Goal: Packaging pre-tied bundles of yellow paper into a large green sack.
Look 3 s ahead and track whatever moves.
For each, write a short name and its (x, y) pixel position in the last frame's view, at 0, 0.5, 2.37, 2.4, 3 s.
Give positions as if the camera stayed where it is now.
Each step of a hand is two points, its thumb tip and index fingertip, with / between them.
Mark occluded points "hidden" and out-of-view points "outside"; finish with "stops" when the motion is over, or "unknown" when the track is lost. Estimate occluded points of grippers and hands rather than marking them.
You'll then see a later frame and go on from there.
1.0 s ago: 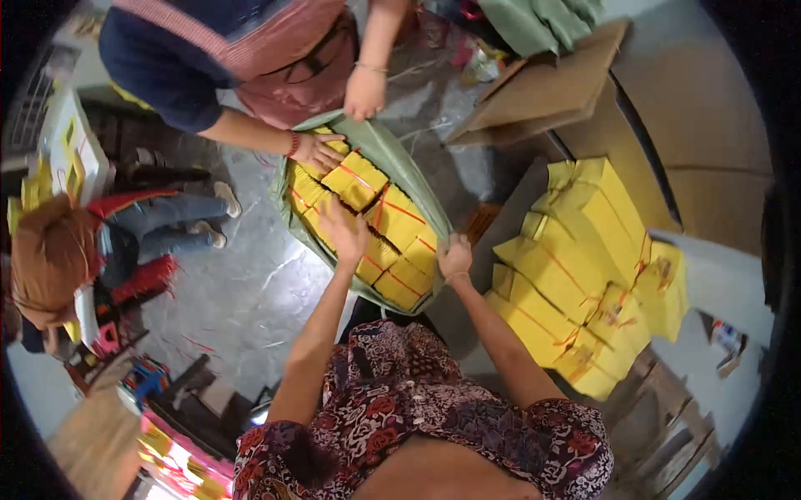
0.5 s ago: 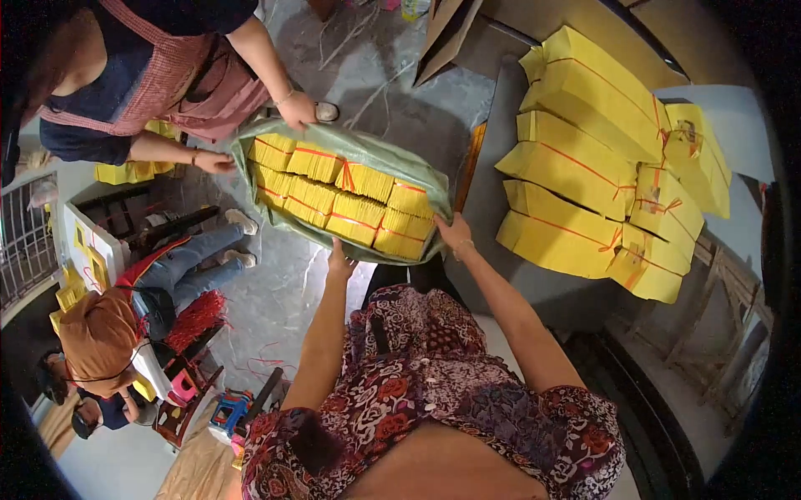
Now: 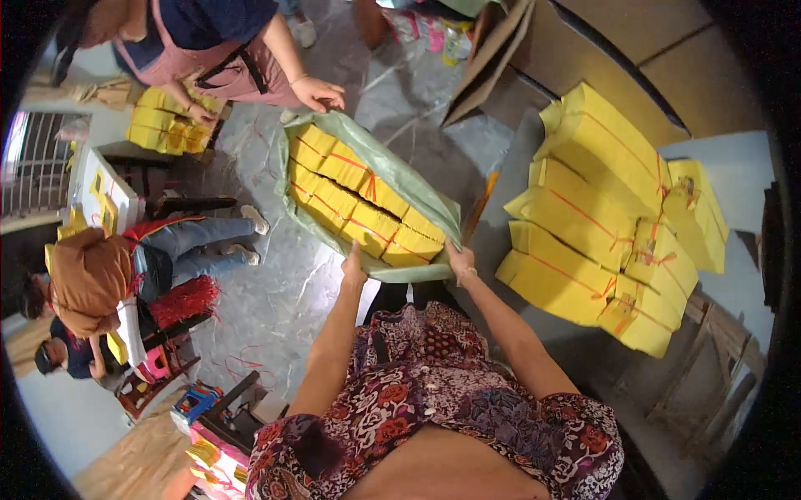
large green woven sack: (367, 200) (376, 204) (377, 187) (379, 187) (362, 228)
left hand: (352, 239)/(359, 245) (362, 245)/(360, 259) (346, 240)/(348, 242) (353, 237)/(357, 234) (292, 276)/(292, 272)
right hand: (445, 238)/(450, 248) (465, 246)/(467, 259) (472, 214)/(481, 208) (480, 209)/(483, 211) (503, 219)/(508, 219)

